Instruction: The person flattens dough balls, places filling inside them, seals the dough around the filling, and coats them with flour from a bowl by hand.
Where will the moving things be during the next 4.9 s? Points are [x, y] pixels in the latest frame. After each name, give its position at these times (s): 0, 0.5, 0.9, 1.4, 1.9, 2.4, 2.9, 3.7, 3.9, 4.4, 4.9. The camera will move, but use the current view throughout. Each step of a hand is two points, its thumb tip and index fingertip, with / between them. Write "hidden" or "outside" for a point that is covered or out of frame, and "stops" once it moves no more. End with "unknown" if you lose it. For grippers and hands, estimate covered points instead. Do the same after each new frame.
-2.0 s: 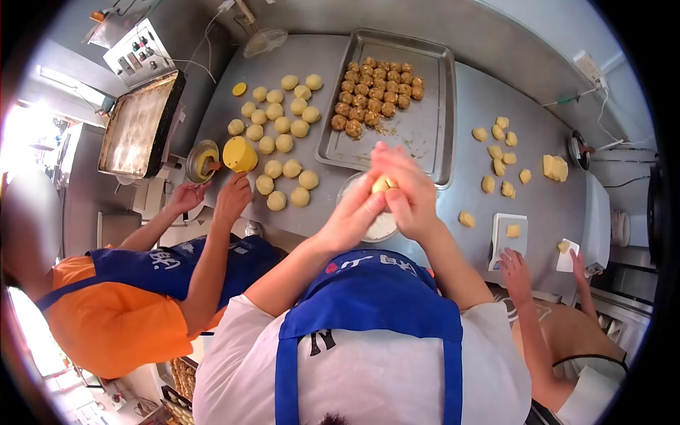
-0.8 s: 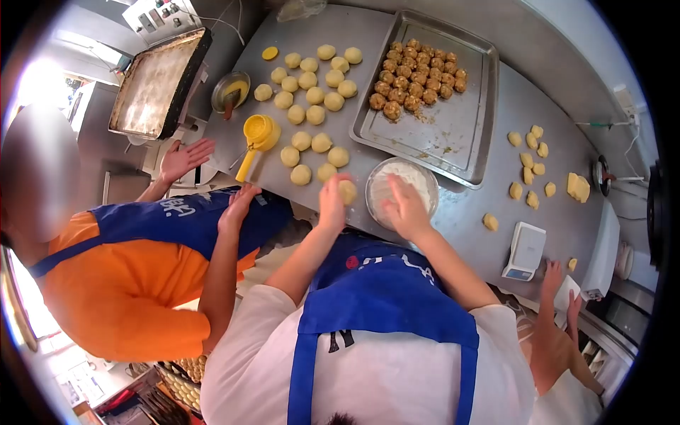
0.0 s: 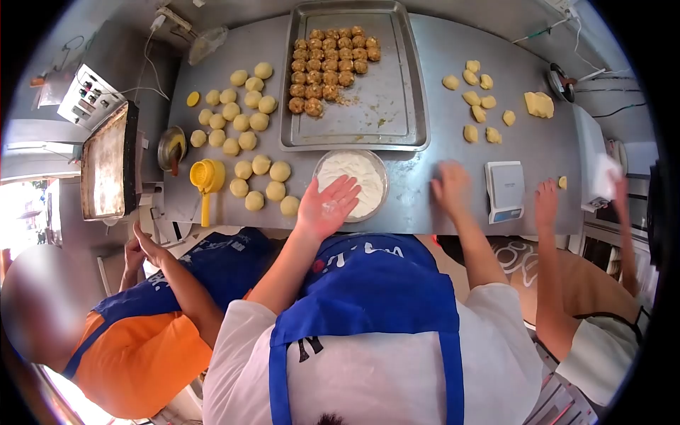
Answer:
pale yellow dough piece: [422, 188] [392, 200] [350, 193] [322, 211] [321, 208] [306, 169] [308, 177] [347, 155] [334, 159] [335, 181] [343, 164]
brown filling ball: [313, 107] [313, 107] [313, 107] [313, 107] [313, 107] [311, 113] [338, 110] [353, 142] [346, 148] [351, 153] [357, 158]
left hand: [317, 178]/[349, 177] [320, 183]/[342, 179] [337, 166]/[363, 167] [286, 163]/[339, 156] [280, 171]/[334, 167] [285, 163]/[297, 155] [294, 168]/[303, 164] [326, 143]/[349, 136] [316, 151]/[337, 140] [315, 175]/[333, 157] [320, 168]/[330, 139]
right hand: [438, 179]/[443, 163] [400, 202]/[400, 194] [349, 204]/[355, 183] [299, 196]/[296, 151] [307, 156]/[294, 171] [290, 118]/[297, 108] [325, 116]/[325, 102] [341, 160]/[333, 133] [327, 172]/[330, 141] [325, 186]/[315, 162] [342, 159]/[327, 148]

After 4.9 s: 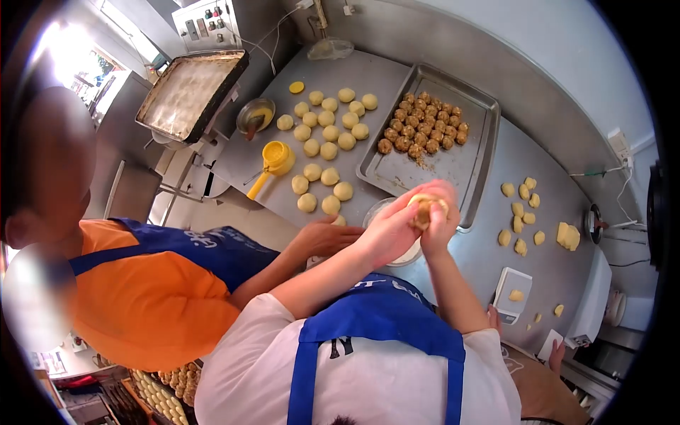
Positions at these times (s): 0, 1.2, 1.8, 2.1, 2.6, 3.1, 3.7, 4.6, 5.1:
pale yellow dough piece: [425, 209] [405, 211] [399, 207] [399, 207] [306, 203] [285, 192] stops
pale yellow dough piece: [504, 237] [504, 237] [504, 237] [504, 237] [504, 237] [504, 237] hidden hidden [378, 247]
left hand: [415, 203]/[429, 187] [410, 216]/[415, 195] [396, 208]/[399, 183] [389, 196]/[406, 186] [313, 188]/[317, 186] [364, 199]/[370, 198] [381, 216]/[396, 222] [390, 193]/[417, 205] [370, 186]/[410, 197]
right hand: [431, 205]/[422, 192] [419, 201]/[401, 200] [409, 209]/[405, 187] [417, 197]/[405, 178] [377, 226]/[385, 201] [395, 261]/[403, 241] [502, 235]/[507, 231] [386, 242]/[400, 196] [381, 203]/[382, 202]

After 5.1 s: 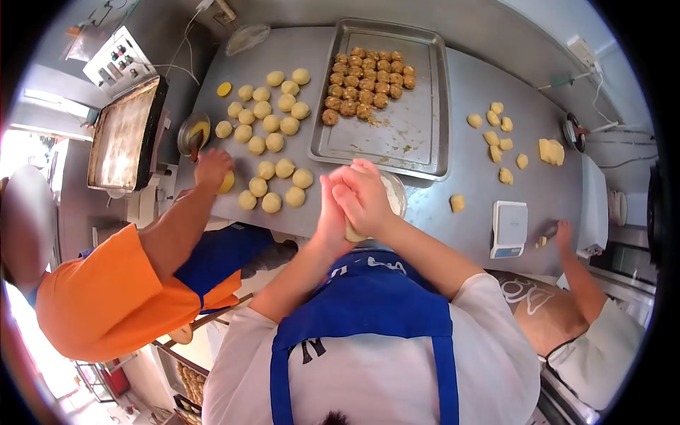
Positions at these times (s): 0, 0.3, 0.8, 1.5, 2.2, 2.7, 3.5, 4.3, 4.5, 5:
pale yellow dough piece: [354, 229] [317, 202] [315, 197] [380, 182] [380, 185] [388, 179] [388, 174] [351, 189] [344, 203] [284, 175]
brown filling ball: [330, 117] [330, 117] [329, 118] [380, 183] [378, 188] [390, 179] [390, 179] hidden hidden hidden
left hand: [317, 176]/[368, 170] [256, 180]/[314, 149] [297, 188]/[309, 185] [361, 176]/[380, 173] [374, 178]/[390, 164] [389, 183]/[399, 155] [379, 188]/[388, 151] [310, 162]/[372, 150] [318, 166]/[350, 163] [245, 150]/[231, 145]
right hand: [334, 193]/[335, 189] [327, 198]/[321, 184] [329, 124]/[325, 108] [363, 207]/[370, 169] [381, 185]/[377, 166] [405, 175]/[395, 160] [419, 171]/[394, 167] [367, 215]/[358, 184] [338, 213]/[328, 185] [360, 227]/[362, 197]

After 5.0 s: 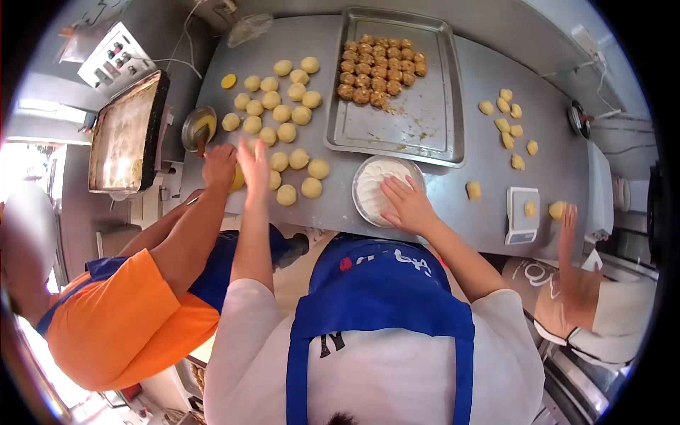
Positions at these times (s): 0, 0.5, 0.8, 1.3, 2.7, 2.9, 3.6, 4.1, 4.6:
pale yellow dough piece: [303, 167] [257, 151] stops
pale yellow dough piece: [473, 190] [473, 190] hidden hidden [378, 166] [368, 168] [380, 182] [382, 187] [405, 171]
brown filling ball: [378, 99] [378, 99] [378, 99] [378, 99] [378, 99] [373, 96] [400, 112] [404, 108] [405, 168]
left hand: [259, 141]/[244, 137] [385, 164]/[418, 177] [358, 173]/[382, 176] [399, 180]/[413, 177] [347, 144]/[377, 135] [356, 148]/[366, 145] [380, 169]/[383, 165] [380, 175]/[384, 170] [402, 160]/[417, 158]
right hand: [383, 216]/[384, 185] [411, 215]/[411, 198] [467, 198]/[469, 183] [391, 208]/[394, 179] [383, 144]/[381, 139] [371, 97]/[374, 87] [404, 114]/[404, 93] [406, 112]/[411, 97] [416, 180]/[428, 140]

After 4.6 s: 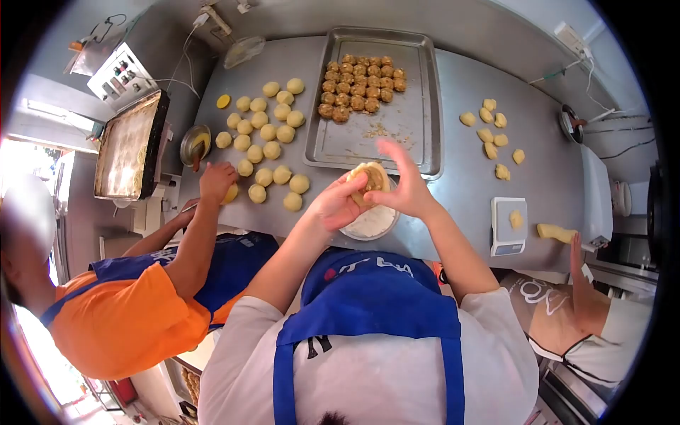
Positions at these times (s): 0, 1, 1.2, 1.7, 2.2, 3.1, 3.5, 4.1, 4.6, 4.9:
pale yellow dough piece: [369, 183] [364, 178] [368, 190] [376, 187] [366, 175] [338, 194] [329, 202] [276, 207] stops
pale yellow dough piece: [515, 219] [515, 219] [515, 219] [515, 219] [515, 219] [515, 219] [515, 219] [515, 219] [461, 203] [424, 194]
left hand: [357, 172]/[374, 169] [350, 173]/[368, 162] [357, 180]/[375, 170] [364, 180]/[377, 157] [355, 187]/[361, 155] [306, 163]/[356, 153] [315, 179]/[335, 173] [316, 192]/[336, 192] [324, 196]/[346, 196] [325, 199]/[344, 196]
right hand: [368, 190]/[380, 151] [369, 181]/[368, 163] [373, 181]/[357, 169] [374, 181]/[361, 174] [382, 169]/[362, 155] [337, 201]/[333, 173] [326, 198]/[315, 174] [356, 237]/[354, 211] [440, 200]/[438, 187] [423, 195]/[427, 187]

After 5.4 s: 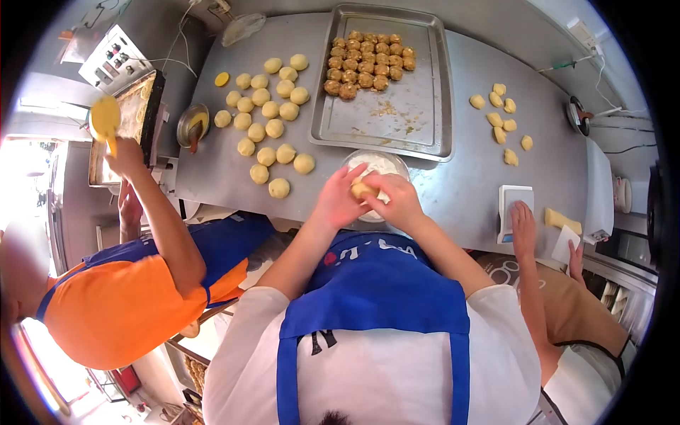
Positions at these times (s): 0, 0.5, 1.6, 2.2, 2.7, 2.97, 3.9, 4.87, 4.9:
pale yellow dough piece: [363, 191] hidden [322, 157] [372, 148] [403, 190] [398, 169] [393, 171] [389, 178] [396, 178]
brown filling ball: [347, 91] [347, 91] [344, 89] [373, 151] [395, 186] [391, 167] hidden [392, 171] [392, 171]
left hand: [348, 170]/[367, 167] [337, 143]/[386, 145] [313, 160]/[324, 158] [361, 143]/[374, 140] [388, 175]/[406, 175] [384, 160]/[398, 156] [389, 172]/[395, 146] [379, 171]/[389, 135] [377, 166]/[394, 130]
right hand: [367, 198]/[369, 184] [349, 179]/[350, 141] [344, 90]/[343, 78] [372, 156]/[377, 122] [399, 204]/[397, 168] [396, 175]/[392, 157] [398, 167]/[387, 154] [396, 158]/[381, 156] [400, 155]/[384, 153]

